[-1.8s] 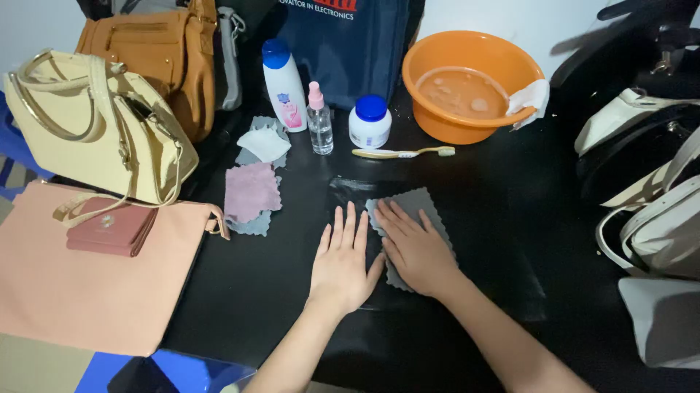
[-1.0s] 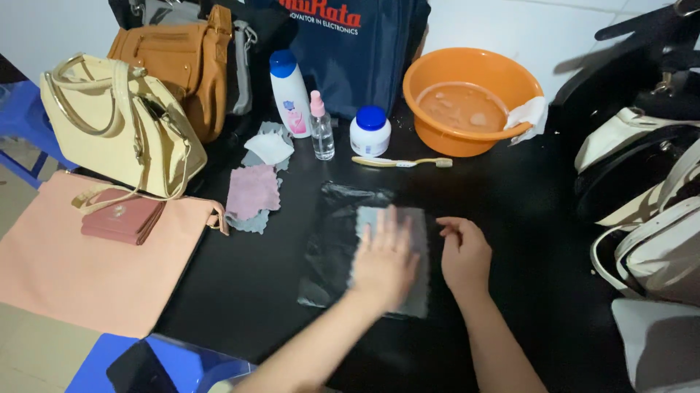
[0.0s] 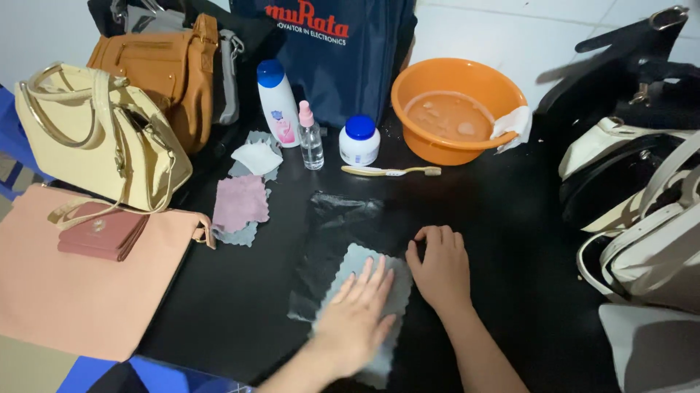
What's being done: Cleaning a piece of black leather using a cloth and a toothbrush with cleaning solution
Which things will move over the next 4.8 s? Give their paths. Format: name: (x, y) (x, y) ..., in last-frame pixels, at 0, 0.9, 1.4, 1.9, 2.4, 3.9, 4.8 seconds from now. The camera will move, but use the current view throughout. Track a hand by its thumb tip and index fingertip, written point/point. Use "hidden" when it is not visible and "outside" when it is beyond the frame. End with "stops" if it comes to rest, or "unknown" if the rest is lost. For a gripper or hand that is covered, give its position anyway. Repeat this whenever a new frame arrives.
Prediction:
grey cleaning cloth with scalloped edges: (362, 313) (367, 296) (340, 291) (327, 240) (355, 264) (350, 250) (391, 287)
left hand: (393, 318)/(391, 273) (406, 304)/(405, 260) (360, 289)/(356, 248) (355, 236)/(345, 206) (382, 265)/(377, 230) (382, 245)/(367, 216) (327, 278)/(324, 244)
right hand: (413, 244)/(420, 242) (414, 244)/(422, 241) (414, 246)/(421, 244) (415, 243)/(420, 242) (420, 242)/(421, 242) (427, 240)/(427, 239) (333, 297)/(346, 251)

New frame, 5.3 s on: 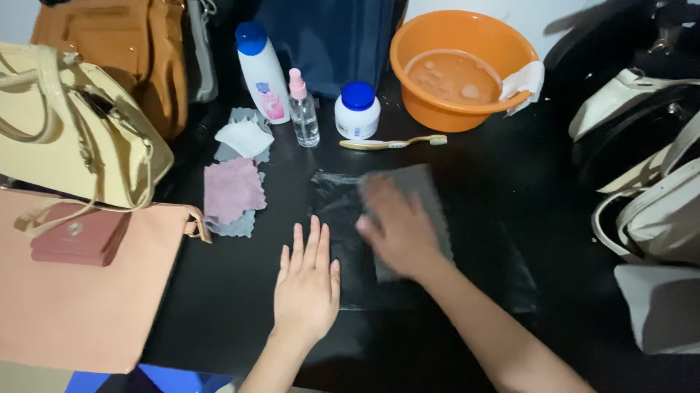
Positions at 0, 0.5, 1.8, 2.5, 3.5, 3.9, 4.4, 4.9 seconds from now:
grey cleaning cloth with scalloped edges: (406, 223) (479, 250) (417, 233) (354, 204) (512, 215) (515, 243) (444, 286) (417, 274)
left hand: (336, 264)/(324, 228) (335, 263)/(325, 226) (338, 265)/(326, 227) (337, 263)/(326, 225) (337, 263)/(324, 226) (337, 264)/(325, 226) (337, 265)/(326, 227) (324, 256)/(314, 217)
right hand: (361, 220)/(362, 187) (424, 250)/(439, 206) (376, 248)/(367, 207) (312, 205)/(305, 175) (468, 195)/(488, 169) (463, 230)/(483, 198) (401, 316)/(389, 258) (450, 241)/(441, 215)

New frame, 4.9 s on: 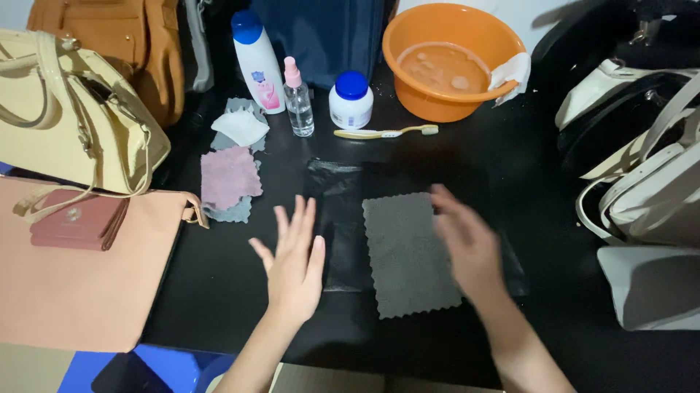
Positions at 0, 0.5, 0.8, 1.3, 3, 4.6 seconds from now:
grey cleaning cloth with scalloped edges: (411, 254) (377, 248) (341, 263) (324, 221) (322, 214) (338, 211)
left hand: (321, 237)/(311, 200) (422, 267)/(416, 226) (382, 284)/(375, 235) (360, 228)/(348, 188) (363, 220)/(349, 185) (379, 221)/(369, 190)
right hand: (443, 222)/(434, 198) (470, 236)/(460, 232) (464, 240)/(456, 236) stops

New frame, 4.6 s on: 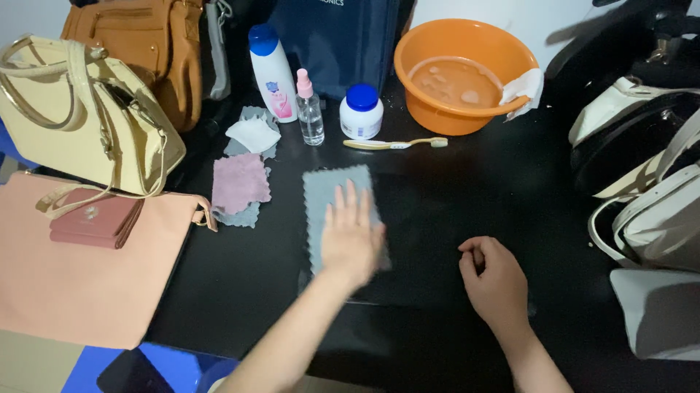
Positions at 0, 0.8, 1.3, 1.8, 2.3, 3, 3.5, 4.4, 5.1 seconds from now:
grey cleaning cloth with scalloped edges: (345, 221) (343, 254) (400, 295) (425, 289) (514, 237) (466, 227) (510, 261) (399, 253) (365, 200)
left hand: (384, 233)/(375, 201) (376, 262)/(369, 226) (442, 300)/(432, 268) (350, 277)/(340, 240) (352, 277)/(343, 240) (350, 278)/(342, 241) (349, 279)/(341, 241) (351, 278)/(341, 241) (355, 277)/(326, 238)
right hand: (468, 254)/(461, 254) (467, 256)/(460, 255) (467, 256)/(462, 253) (387, 291)/(401, 249) (469, 241)/(493, 205) (429, 238)/(433, 207) (469, 261)/(499, 225) (381, 256)/(377, 217) (350, 213)/(337, 192)

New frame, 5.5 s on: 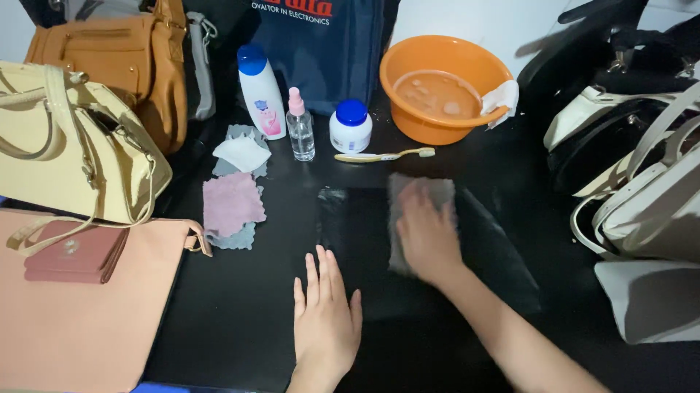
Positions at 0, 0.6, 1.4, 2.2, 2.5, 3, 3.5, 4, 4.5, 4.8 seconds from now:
grey cleaning cloth with scalloped edges: (423, 224) (495, 227) (485, 285) (371, 266) (353, 251) (332, 227) (380, 223) (393, 266) (495, 227) (476, 259)
right hand: (399, 226)/(398, 198) (462, 234)/(475, 200) (449, 292)/(468, 253) (361, 265)/(345, 236) (345, 258)/(325, 235) (317, 236)/(304, 219) (360, 232)/(347, 209) (387, 270)/(365, 248) (472, 239)/(469, 209) (470, 269)/(450, 244)

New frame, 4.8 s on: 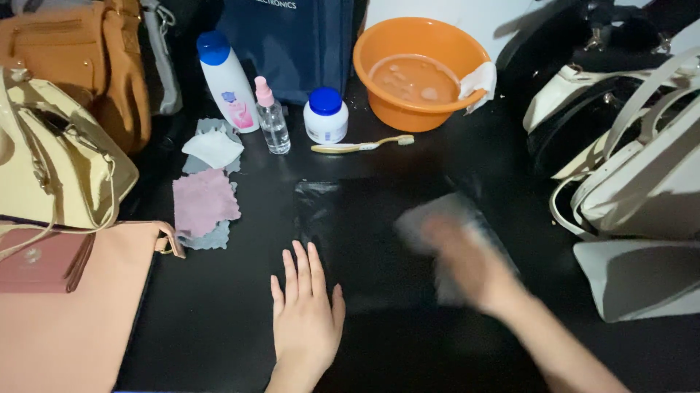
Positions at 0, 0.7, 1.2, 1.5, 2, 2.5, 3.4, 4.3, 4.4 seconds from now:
grey cleaning cloth with scalloped edges: (457, 248) (451, 254) (368, 238) (353, 215) (347, 285) (315, 273) (308, 241) (363, 289) (331, 274)
left hand: (338, 289)/(311, 247) (337, 290)/(310, 248) (338, 292)/(313, 246) (338, 287)/(311, 246) (339, 281)/(310, 240) (352, 268)/(328, 227) (349, 235)/(319, 197) (389, 286)/(370, 236) (365, 275)/(347, 230)
right hand: (451, 258)/(431, 234) (431, 262)/(427, 231) (351, 245)/(348, 211) (331, 217)/(319, 195) (352, 269)/(330, 255) (383, 245)/(377, 217) (381, 247)/(376, 216) (387, 242)/(376, 217) (388, 242)/(376, 216)

